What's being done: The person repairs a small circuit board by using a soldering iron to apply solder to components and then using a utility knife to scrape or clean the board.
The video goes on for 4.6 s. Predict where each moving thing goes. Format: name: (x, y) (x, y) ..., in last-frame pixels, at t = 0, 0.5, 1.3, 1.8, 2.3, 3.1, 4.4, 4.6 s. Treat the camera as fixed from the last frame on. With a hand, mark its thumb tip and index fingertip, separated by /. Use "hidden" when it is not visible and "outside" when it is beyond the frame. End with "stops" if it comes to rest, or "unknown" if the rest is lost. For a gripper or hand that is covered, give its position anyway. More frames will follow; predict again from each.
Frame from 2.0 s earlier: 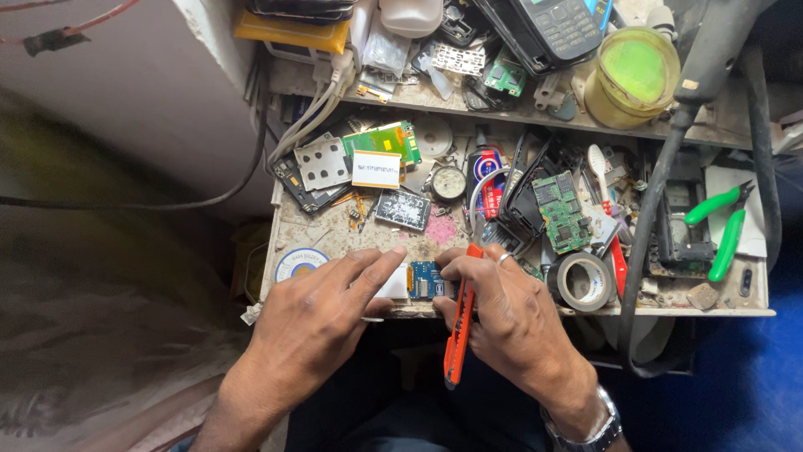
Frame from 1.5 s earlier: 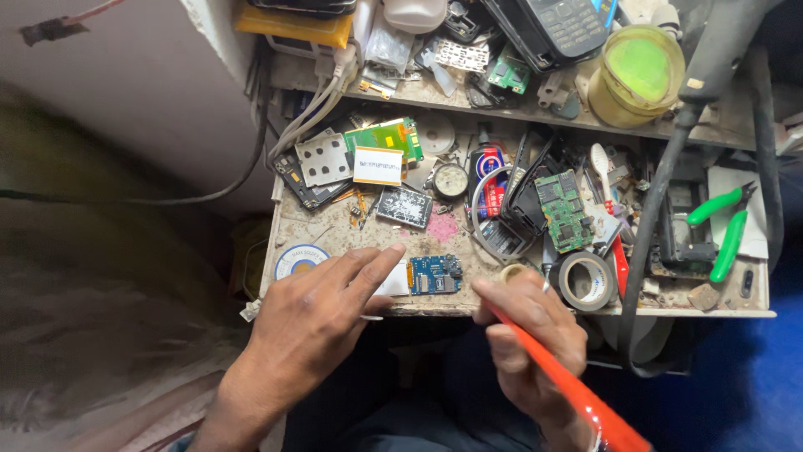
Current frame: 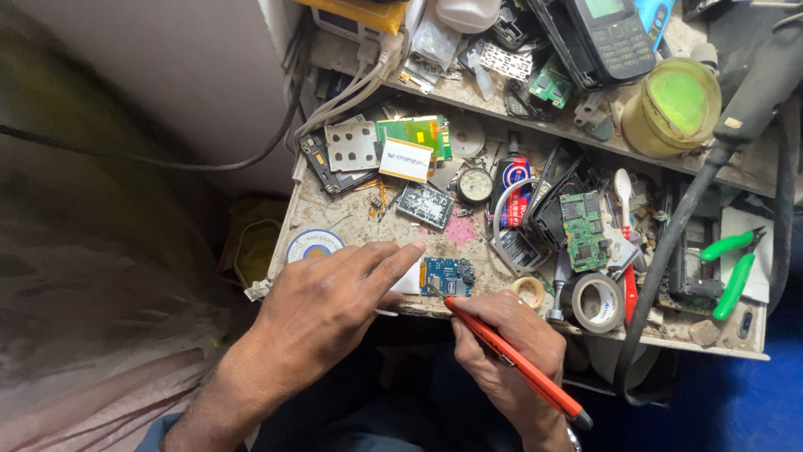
orange utility knife: (512, 359) (515, 359) (513, 360) (511, 362) (513, 358) (518, 326) (492, 347) (489, 345)
blue circuit board with white display: (429, 276) (429, 276) (429, 275) (428, 276) (427, 276) (398, 268) stops
metal tweezers: (385, 313) (385, 312) (385, 312) (383, 312) (383, 312) (368, 342) (375, 351) (375, 350)
left hand: (397, 300)/(419, 241) (397, 299)/(419, 242) (396, 298)/(418, 241) (396, 298)/(415, 241) (394, 297)/(416, 242) (362, 314)/(383, 277) (399, 318)/(390, 283) (399, 317)/(390, 282)
right hand: (454, 319)/(459, 297) (457, 316)/(462, 296) (456, 315)/(463, 298) (454, 316)/(461, 298) (456, 313)/(461, 298) (454, 298)/(458, 276) (437, 305)/(432, 289) (436, 305)/(433, 288)

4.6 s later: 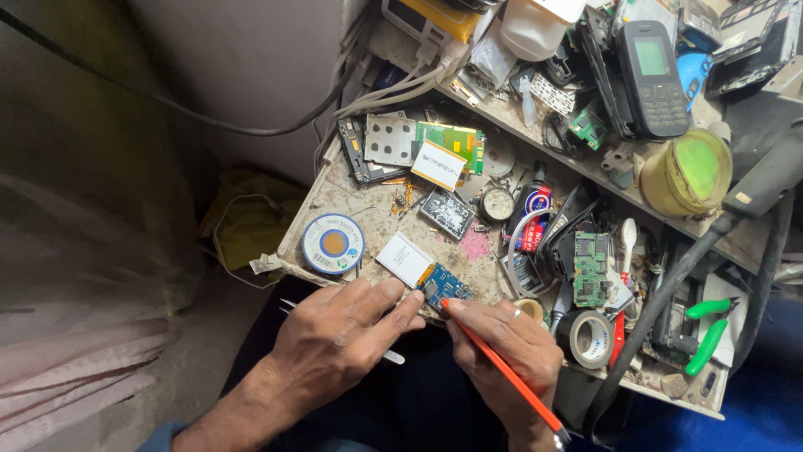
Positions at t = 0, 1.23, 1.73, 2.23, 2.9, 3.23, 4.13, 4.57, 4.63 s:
orange utility knife: (502, 368) (503, 369) (502, 369) (503, 366) (502, 365) (530, 361) (510, 351) stops
right hand: (452, 320)/(456, 303) (452, 318)/(455, 303) (450, 320)/(453, 305) (449, 319)/(453, 304) (452, 317)/(456, 301) (474, 312)/(484, 295) (458, 309)/(458, 291) stops

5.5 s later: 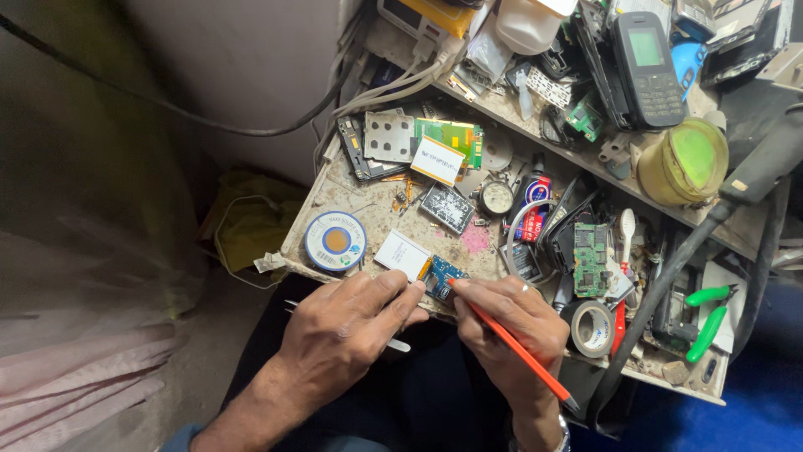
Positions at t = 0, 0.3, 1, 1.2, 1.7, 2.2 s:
orange utility knife: (511, 343) (512, 347) (512, 353) (517, 354) (588, 329) (520, 216)
left hand: (423, 319)/(418, 281) (422, 319)/(420, 284) (424, 320)/(421, 285) (426, 320)/(423, 286) (424, 319)/(426, 287) (369, 326)/(364, 310)
right hand: (461, 297)/(463, 282) (461, 302)/(461, 286) (454, 309)/(456, 296) (457, 309)/(457, 296) (520, 296)/(532, 270) (490, 268)/(500, 264)

